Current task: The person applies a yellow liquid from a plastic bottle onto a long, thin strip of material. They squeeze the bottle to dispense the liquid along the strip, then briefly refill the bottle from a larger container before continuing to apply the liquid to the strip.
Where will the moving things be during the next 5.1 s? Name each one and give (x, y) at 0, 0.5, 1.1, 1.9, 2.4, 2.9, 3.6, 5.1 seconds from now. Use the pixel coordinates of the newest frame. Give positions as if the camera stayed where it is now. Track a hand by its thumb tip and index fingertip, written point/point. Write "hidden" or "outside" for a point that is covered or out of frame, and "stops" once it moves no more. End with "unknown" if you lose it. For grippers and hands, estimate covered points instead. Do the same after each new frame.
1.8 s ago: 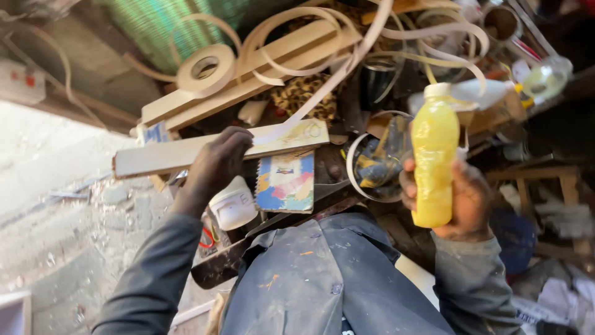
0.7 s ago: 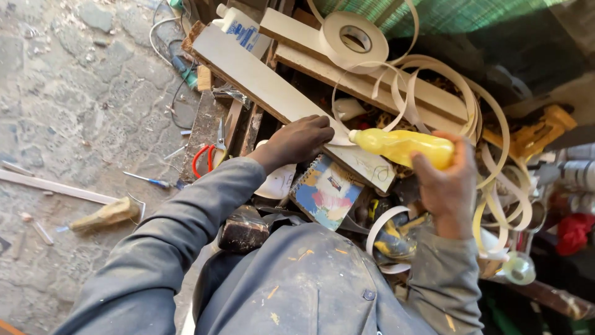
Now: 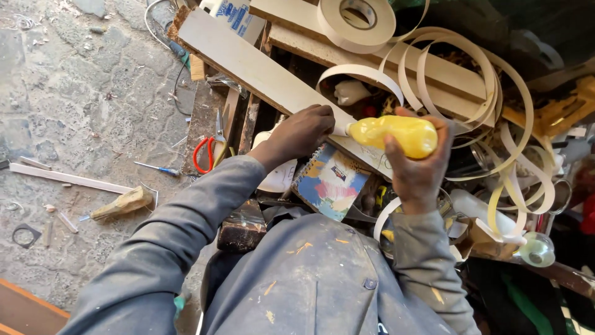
yellow plastic glue bottle: (394, 134) (384, 132) (394, 138) (390, 139) (384, 134) (371, 132) (380, 133) (369, 137)
cut strip of white edge banding: (349, 70) (357, 88) (367, 89) (363, 89) (368, 92) (367, 93) (349, 90) (355, 88)
left hand: (326, 139)/(328, 135) (318, 141)/(318, 143) (313, 151)/(320, 144) (312, 155)/(320, 143) (309, 160)/(320, 145) (307, 160)/(321, 145) (317, 156)/(318, 146) (316, 134)/(318, 121)
right hand: (383, 133)/(419, 121) (362, 131)/(385, 114) (385, 131)/(403, 123) (385, 138)/(398, 133) (371, 129)/(389, 121) (356, 128)/(374, 118) (371, 131)/(391, 124) (367, 139)/(379, 130)

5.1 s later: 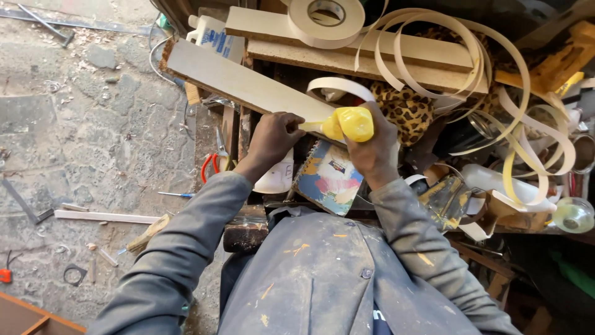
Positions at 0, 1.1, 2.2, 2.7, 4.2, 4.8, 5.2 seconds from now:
yellow plastic glue bottle: (347, 125) (351, 120) (359, 115) (358, 116) (349, 115) (355, 110) (361, 109)
cut strip of white edge banding: (330, 83) (331, 62) (314, 101) (299, 79) (322, 93) (314, 103) (328, 123)
left hand: (302, 132)/(302, 120) (279, 135)/(278, 121) (267, 140)/(268, 127) (267, 142)/(268, 128) (249, 137)/(248, 123) (241, 133)/(241, 119) (245, 133)/(243, 121)
right hand: (346, 127)/(354, 117) (345, 122)/(354, 113) (362, 119)/(366, 109) (362, 120)/(363, 109) (344, 115)/(349, 105) (332, 118)/(345, 101) (348, 108)/(360, 95)

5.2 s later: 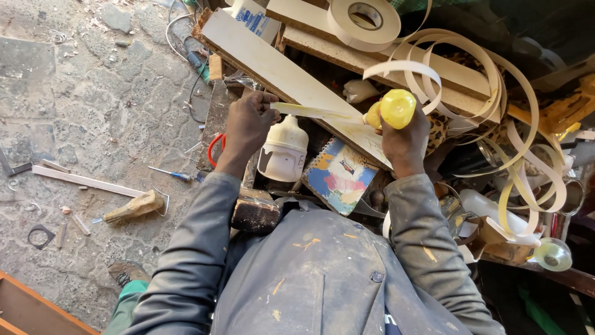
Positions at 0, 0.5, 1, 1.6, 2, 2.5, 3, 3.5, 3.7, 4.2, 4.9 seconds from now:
yellow plastic glue bottle: (392, 110) (396, 112) (373, 113) (341, 107) (355, 106) (392, 111) (368, 107) (378, 109) (381, 109) (353, 106) (371, 107)
cut strip of white edge banding: (358, 118) (358, 118) (340, 116) (315, 116) (327, 116) (354, 114) (341, 115) (343, 118) (341, 118) (322, 115) (342, 116)
left hand: (274, 112)/(275, 100) (268, 111)/(270, 100) (277, 113)/(280, 101) (281, 116)/(284, 105) (282, 115)/(284, 103) (248, 118)/(249, 101) (244, 113)/(244, 95) (275, 113)/(264, 90) (286, 120)/(277, 91) (304, 119)/(303, 101) (303, 116)/(302, 101)
right hand: (380, 107)/(393, 97) (383, 107)/(397, 100) (362, 113)/(368, 99) (336, 112)/(340, 91) (347, 106)/(349, 92) (384, 103)/(395, 97) (360, 116)/(367, 96) (373, 109)/(383, 96) (375, 108)/(386, 98) (350, 105)/(355, 88) (369, 112)/(374, 97)

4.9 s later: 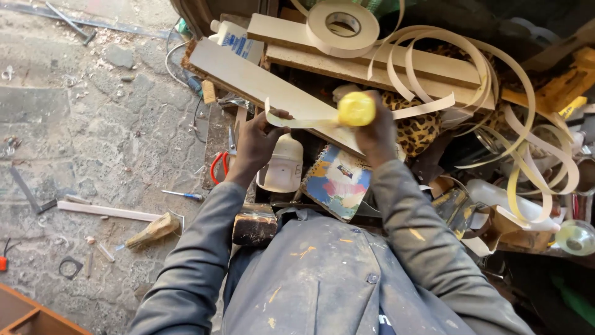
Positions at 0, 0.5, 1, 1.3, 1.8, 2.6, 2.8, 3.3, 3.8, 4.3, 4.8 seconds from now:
yellow plastic glue bottle: (355, 110) (343, 114) (344, 116) (353, 117) (360, 119) (368, 115) (374, 117) (385, 115) (370, 123) (376, 128) (372, 124)
cut strip of white edge banding: (327, 123) (317, 126) (317, 124) (319, 125) (318, 128) (313, 130) (304, 132) (286, 128) (275, 126) (268, 126) (273, 126)
left hand: (290, 128)/(287, 114) (265, 124)/(262, 110) (266, 123)/(263, 109) (265, 126)/(261, 111) (258, 129)/(256, 116) (248, 135)/(244, 122) (245, 134)/(242, 122) (228, 124)/(225, 111) (223, 125)/(216, 110) (218, 122)/(212, 110) (220, 123)/(211, 108)
right hand: (354, 116)/(357, 100) (331, 108)/(336, 92) (340, 121)/(340, 103) (347, 123)/(352, 107) (377, 102)/(366, 105) (348, 119)/(352, 103) (363, 121)/(372, 107) (381, 119)/(389, 107) (371, 128)/(373, 113) (377, 134)/(379, 118) (359, 126)/(371, 114)

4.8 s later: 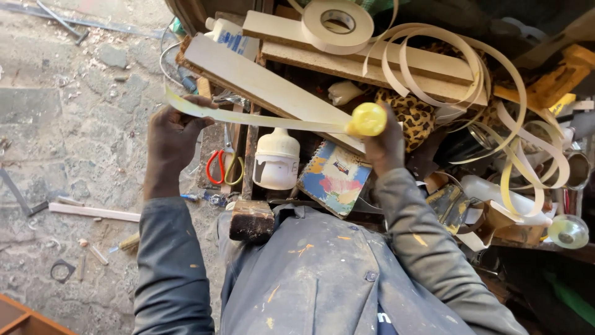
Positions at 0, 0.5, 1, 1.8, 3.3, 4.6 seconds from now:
yellow plastic glue bottle: (367, 120) (340, 121) (330, 120) (367, 110) (373, 107) (365, 102)
cut strip of white edge banding: (270, 121) (275, 124) (275, 125) (261, 125) (254, 126) (267, 108)
left hand: (217, 117)/(208, 102) (222, 117)/(214, 103) (227, 117)/(222, 103) (192, 125)/(196, 114) (264, 123)/(218, 102) (275, 126)/(271, 116)
right hand: (355, 121)/(367, 110) (329, 126)/(338, 115) (329, 124)/(331, 111) (364, 110)/(368, 105) (358, 105)/(376, 101) (342, 122)/(356, 101)

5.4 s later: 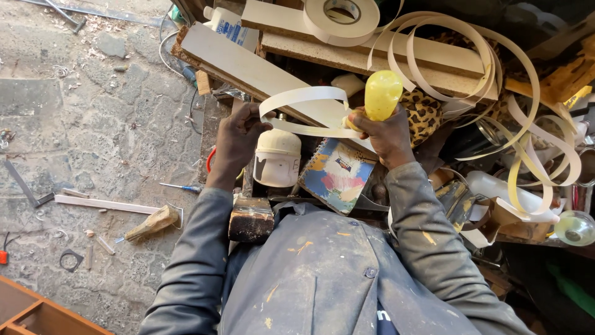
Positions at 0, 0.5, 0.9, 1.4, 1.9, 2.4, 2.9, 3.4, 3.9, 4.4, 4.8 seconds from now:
yellow plastic glue bottle: (380, 98) (380, 104) (386, 104) (382, 103) (378, 102) (397, 105) (398, 108) (403, 109) (400, 105) (370, 106) (352, 105)
cut strip of white edge banding: (264, 109) (277, 108) (274, 107) (273, 104) (273, 103) (273, 103) (275, 102) stops
left hand: (272, 123)/(268, 112) (281, 120)/(278, 110) (281, 118)/(278, 108) (280, 117)/(277, 106) (279, 117)/(277, 106) (280, 116)/(277, 105) (282, 118)/(278, 107) stops
right hand: (349, 117)/(362, 107) (363, 124)/(375, 109) (371, 120)/(384, 106) (364, 119)/(380, 103) (359, 117)/(375, 102) (376, 117)/(396, 104) (380, 120)/(398, 104) (382, 120)/(398, 103) (381, 122)/(387, 117) (361, 120)/(372, 95) (335, 127)/(353, 97)

